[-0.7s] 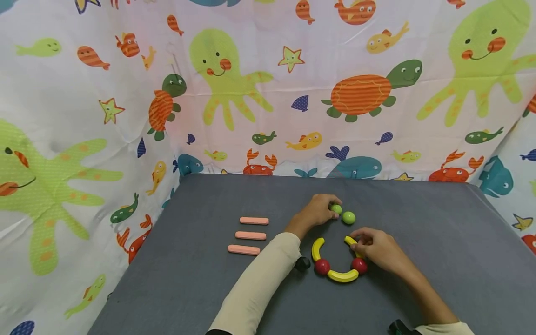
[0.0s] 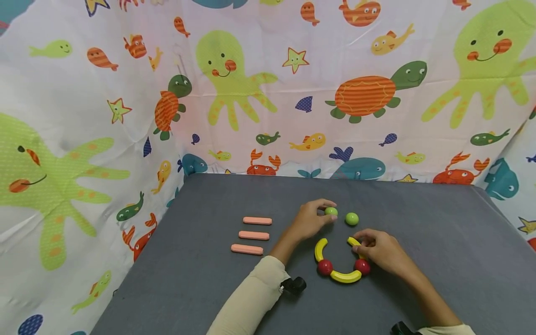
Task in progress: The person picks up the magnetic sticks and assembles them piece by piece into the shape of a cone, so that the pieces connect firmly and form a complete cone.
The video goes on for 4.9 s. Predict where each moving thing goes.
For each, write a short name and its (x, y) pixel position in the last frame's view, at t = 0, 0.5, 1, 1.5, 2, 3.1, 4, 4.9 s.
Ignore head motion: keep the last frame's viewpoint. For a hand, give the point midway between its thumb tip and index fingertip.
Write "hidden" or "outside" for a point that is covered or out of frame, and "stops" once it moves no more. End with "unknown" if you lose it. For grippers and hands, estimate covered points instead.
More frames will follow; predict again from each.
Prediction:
green magnetic ball: (332, 213) (333, 224) (332, 231) (336, 235) (337, 236) stops
left hand: (338, 210) (337, 222) (335, 229) (338, 233) (339, 235) (327, 238) (330, 234) (332, 235)

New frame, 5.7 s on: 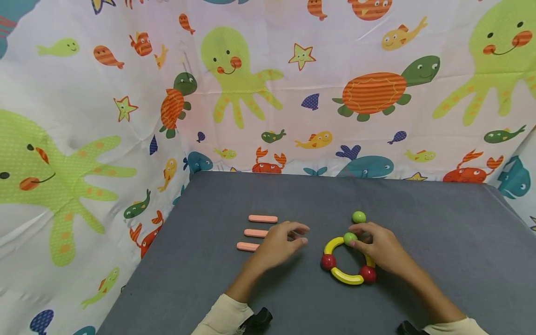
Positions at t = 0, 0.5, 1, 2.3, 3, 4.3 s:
ring of curved yellow magnetic sticks and red balls: (348, 261) (352, 256) (357, 253) (352, 252) stops
green magnetic ball: (350, 239) (369, 246) (378, 253) (375, 258) stops
pink magnetic stick: (249, 247) (251, 247) (254, 247) (279, 227) (307, 223) (350, 217)
left hand: (310, 234) (276, 236) (259, 246) (281, 231) (309, 227) (352, 220)
right hand: (349, 236) (362, 242) (371, 249) (371, 255) stops

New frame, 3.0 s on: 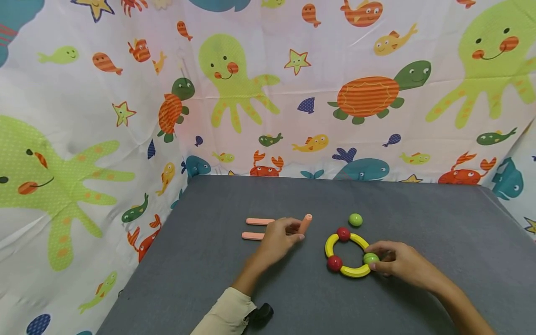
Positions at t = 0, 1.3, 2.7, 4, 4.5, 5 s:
ring of curved yellow magnetic sticks and red balls: (349, 254) (349, 254) (349, 254) (346, 251) (342, 249) (339, 247)
green magnetic ball: (371, 260) (370, 260) (371, 261) (361, 268) (349, 266) (346, 265)
pink magnetic stick: (304, 225) (346, 219) (347, 221) (355, 222) stops
left hand: (306, 229) (348, 222) (312, 231) (255, 237) (259, 238) (262, 238)
right hand: (367, 258) (367, 258) (370, 260) (361, 266) (350, 267) (348, 266)

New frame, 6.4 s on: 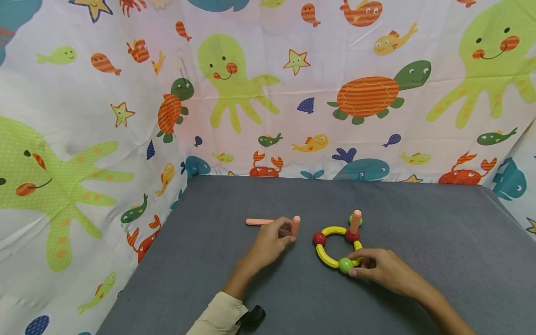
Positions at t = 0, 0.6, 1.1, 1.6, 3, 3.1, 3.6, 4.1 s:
green magnetic ball: (346, 265) (346, 266) (345, 266) (346, 265) (341, 267) (338, 267) (322, 262) (313, 253)
pink magnetic stick: (355, 221) (355, 221) (355, 221) (355, 221) (357, 228) (358, 230) (356, 237) (350, 244)
pink magnetic stick: (295, 228) (318, 223) (322, 225) (323, 223) (326, 221) (327, 221) (330, 217) (335, 217)
left hand: (298, 231) (321, 228) (325, 227) (326, 229) (327, 234) (327, 233) (328, 229) (333, 228)
right hand: (348, 265) (348, 266) (348, 266) (348, 265) (355, 239) (355, 239) (352, 249) (348, 260)

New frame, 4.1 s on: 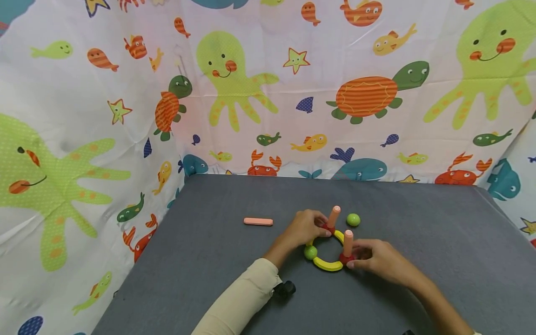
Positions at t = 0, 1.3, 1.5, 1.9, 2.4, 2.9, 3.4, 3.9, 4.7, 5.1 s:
pink magnetic stick: (258, 221) (258, 221) (258, 221) (258, 221) (258, 221) (258, 221) (261, 222) (263, 224) (291, 218) (306, 221)
left hand: (331, 227) (328, 224) (317, 222) (299, 220) (282, 214) (264, 211) (264, 219) (264, 223) (294, 220) (308, 223)

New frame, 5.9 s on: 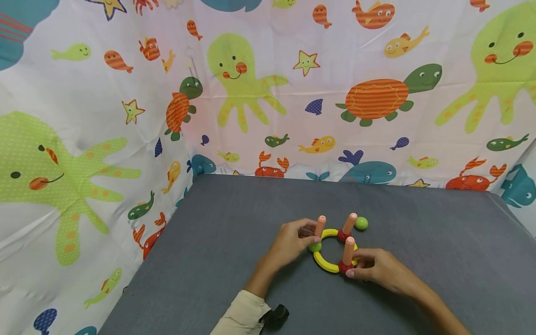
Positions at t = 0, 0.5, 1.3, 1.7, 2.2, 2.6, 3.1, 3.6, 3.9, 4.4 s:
green magnetic ball: (362, 223) (362, 223) (362, 223) (362, 223) (361, 224) (362, 227) (366, 220) (363, 209) (362, 206) (354, 210)
right hand: (347, 267) (347, 266) (358, 233) (364, 218) (359, 223) (360, 225) (364, 219) (363, 208) (361, 206) (355, 209)

